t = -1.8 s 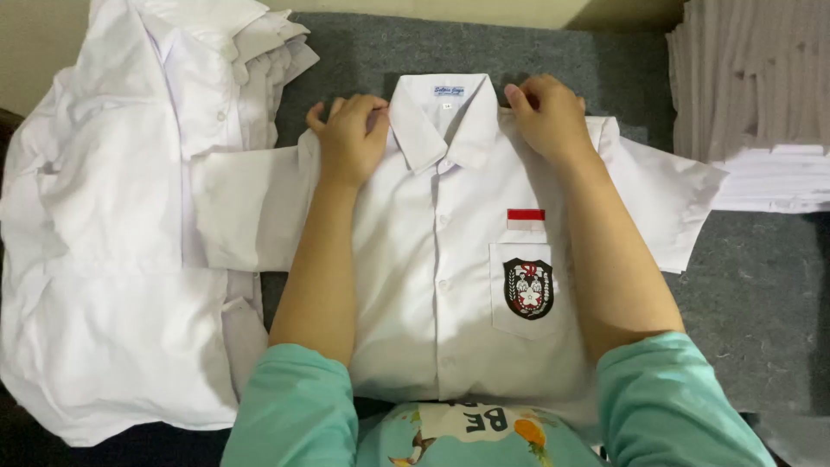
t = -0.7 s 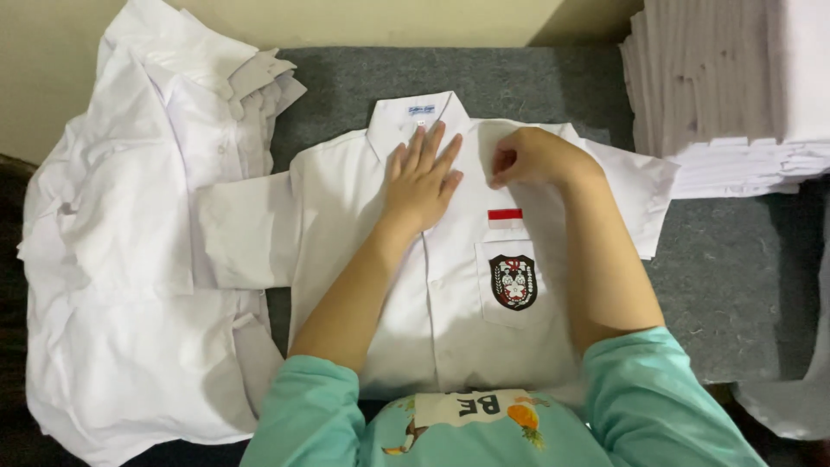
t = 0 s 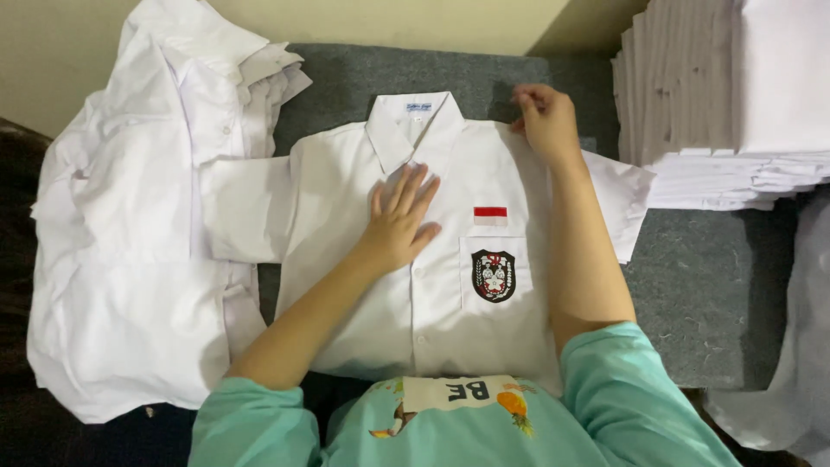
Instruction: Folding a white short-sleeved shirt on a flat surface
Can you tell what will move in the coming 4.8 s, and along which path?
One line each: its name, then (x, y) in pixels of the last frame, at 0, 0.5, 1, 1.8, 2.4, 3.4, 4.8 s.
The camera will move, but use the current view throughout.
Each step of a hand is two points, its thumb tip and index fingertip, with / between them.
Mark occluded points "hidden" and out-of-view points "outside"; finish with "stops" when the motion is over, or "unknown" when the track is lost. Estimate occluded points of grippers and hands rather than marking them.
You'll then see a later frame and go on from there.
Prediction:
left hand: (438, 227)/(436, 181) (349, 272)/(338, 235) (289, 245)/(277, 215) (265, 236)/(253, 220) (196, 217)/(176, 212) (210, 190)/(218, 179) (317, 234)/(301, 208)
right hand: (525, 96)/(513, 93) (411, 163)/(397, 146) (345, 241)/(337, 229) (328, 124)/(321, 130) (329, 251)/(332, 250) (334, 182)/(324, 164) (303, 201)/(289, 174)

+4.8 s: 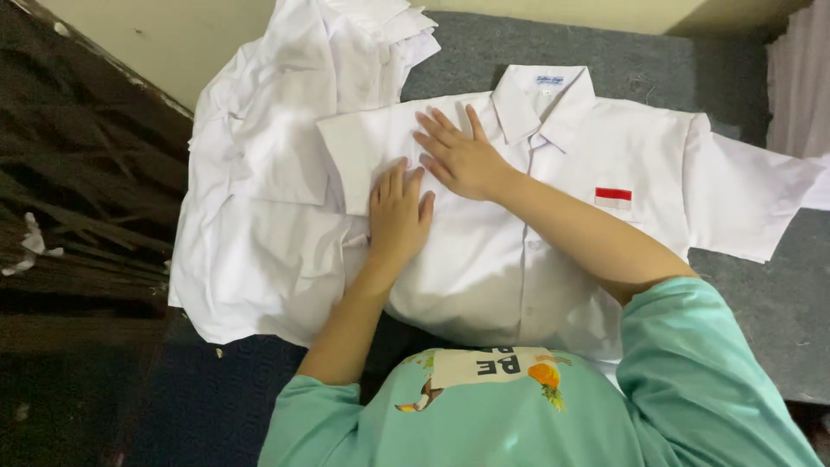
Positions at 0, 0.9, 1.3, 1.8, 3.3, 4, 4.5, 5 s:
white short-sleeved shirt with badge: (527, 214) (527, 214) (527, 214) (527, 214) (514, 220) (524, 218) (548, 214) (526, 218)
left hand: (432, 198)/(422, 171) (465, 248)/(443, 199) (467, 252)/(445, 205) (517, 251)/(504, 202) (693, 180)/(680, 135) (707, 215)/(720, 164) (678, 194)/(685, 151) (670, 182)/(682, 136)
right hand: (427, 163)/(415, 137) (446, 201)/(422, 175) (431, 141)/(418, 114) (509, 235)/(498, 189) (755, 209)/(776, 208) (785, 208)/outside (810, 208)/(829, 193) (697, 173)/(698, 146)

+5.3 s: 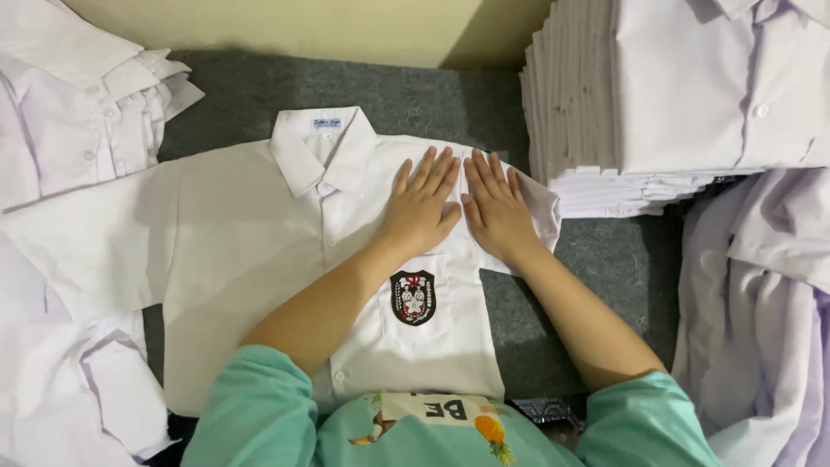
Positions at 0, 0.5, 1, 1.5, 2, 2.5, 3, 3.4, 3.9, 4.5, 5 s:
left hand: (457, 211)/(458, 164) (444, 195)/(446, 160) (475, 234)/(470, 179) (478, 240)/(469, 194) (468, 229)/(465, 185) (442, 200)/(429, 150) (453, 197)/(428, 144) (402, 154)/(401, 126) (394, 152)/(393, 134) (400, 148)/(393, 143) (396, 147)/(395, 142)
right hand: (465, 198)/(466, 162) (483, 186)/(483, 153) (480, 204)/(463, 176) (488, 179)/(502, 129) (475, 189)/(464, 155) (449, 217)/(437, 183) (459, 195)/(467, 154) (457, 186)/(453, 168) (439, 138)/(445, 140) (421, 152)/(413, 140) (412, 162)/(400, 150)

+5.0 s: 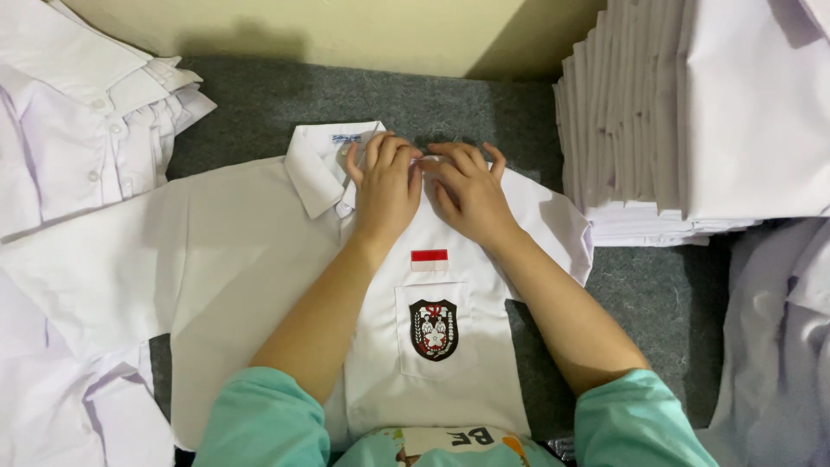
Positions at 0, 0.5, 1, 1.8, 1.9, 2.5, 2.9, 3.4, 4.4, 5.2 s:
left hand: (419, 168)/(418, 163) (419, 168)/(419, 159) (427, 172)/(432, 156) (474, 221)/(450, 163) (473, 221)/(450, 163) (473, 220)/(450, 163) (472, 220)/(451, 163) (471, 220)/(450, 163) (460, 223)/(465, 175) (457, 218)/(462, 175)
right hand: (436, 186)/(424, 173) (433, 188)/(423, 165) (481, 156)/(502, 103) (463, 175)/(461, 166) (461, 173)/(461, 166) (483, 149)/(483, 143) (463, 164)/(464, 161) (499, 131)/(490, 134) (476, 197)/(473, 186) (477, 179)/(478, 168)

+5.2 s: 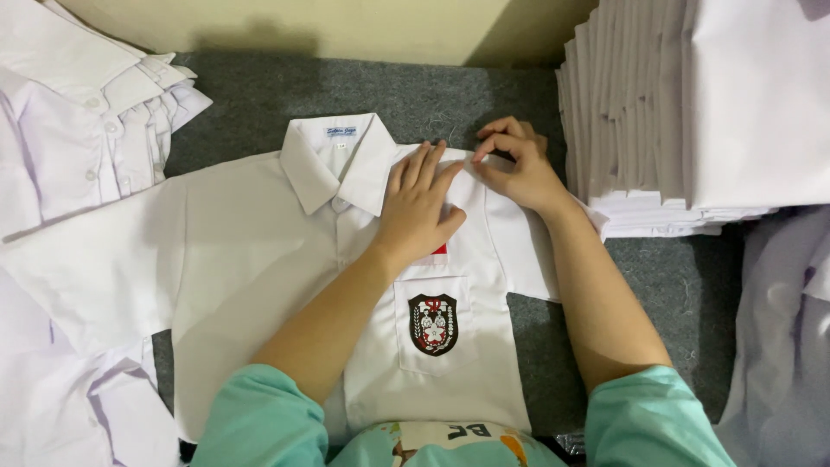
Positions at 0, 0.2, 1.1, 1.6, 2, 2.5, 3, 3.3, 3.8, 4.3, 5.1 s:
white short-sleeved shirt with badge: (341, 283) (341, 283) (341, 283) (341, 283) (341, 283) (341, 283) (341, 283) (341, 283) (341, 283) (341, 283) (368, 291)
left hand: (456, 210)/(460, 166) (455, 210)/(459, 167) (464, 210)/(460, 162) (464, 210)/(462, 161) (463, 210)/(460, 159) (458, 199)/(444, 158) (464, 199)/(445, 154) (463, 199)/(445, 153) (428, 302)/(420, 241) (261, 391)/(224, 350) (184, 376)/(181, 369)
right hand: (475, 169)/(476, 158) (472, 178)/(475, 167) (476, 177)/(472, 162) (476, 160)/(476, 157) (499, 126)/(489, 133) (487, 139)/(502, 145) (478, 147)/(502, 154) (479, 140)/(504, 151) (494, 184)/(504, 148) (445, 373)/(446, 319) (522, 344)/(539, 336)

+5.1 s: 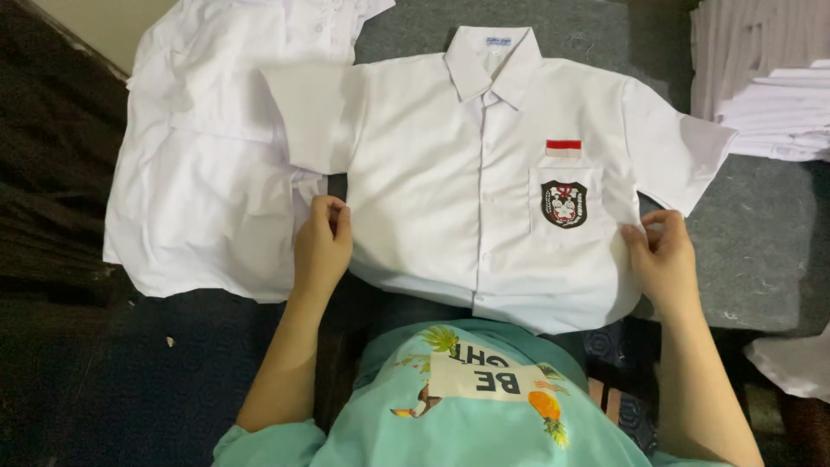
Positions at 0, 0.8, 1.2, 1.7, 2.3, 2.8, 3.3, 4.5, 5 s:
left hand: (345, 213)/(341, 209) (292, 171)/(280, 179) (305, 187)/(287, 161) (297, 174)/(286, 196) (291, 185)/(256, 133) (342, 152)/(316, 117) (342, 157)/(311, 113) (503, 98)/(512, 82) (499, 90)/(505, 76)
right hand: (630, 229)/(645, 226) (609, 250)/(627, 231) (609, 248)/(628, 226) (610, 248)/(626, 229) (607, 248)/(625, 228) (617, 210)/(637, 187) (646, 169)/(661, 149) (532, 103)/(532, 89) (532, 102)/(530, 89)

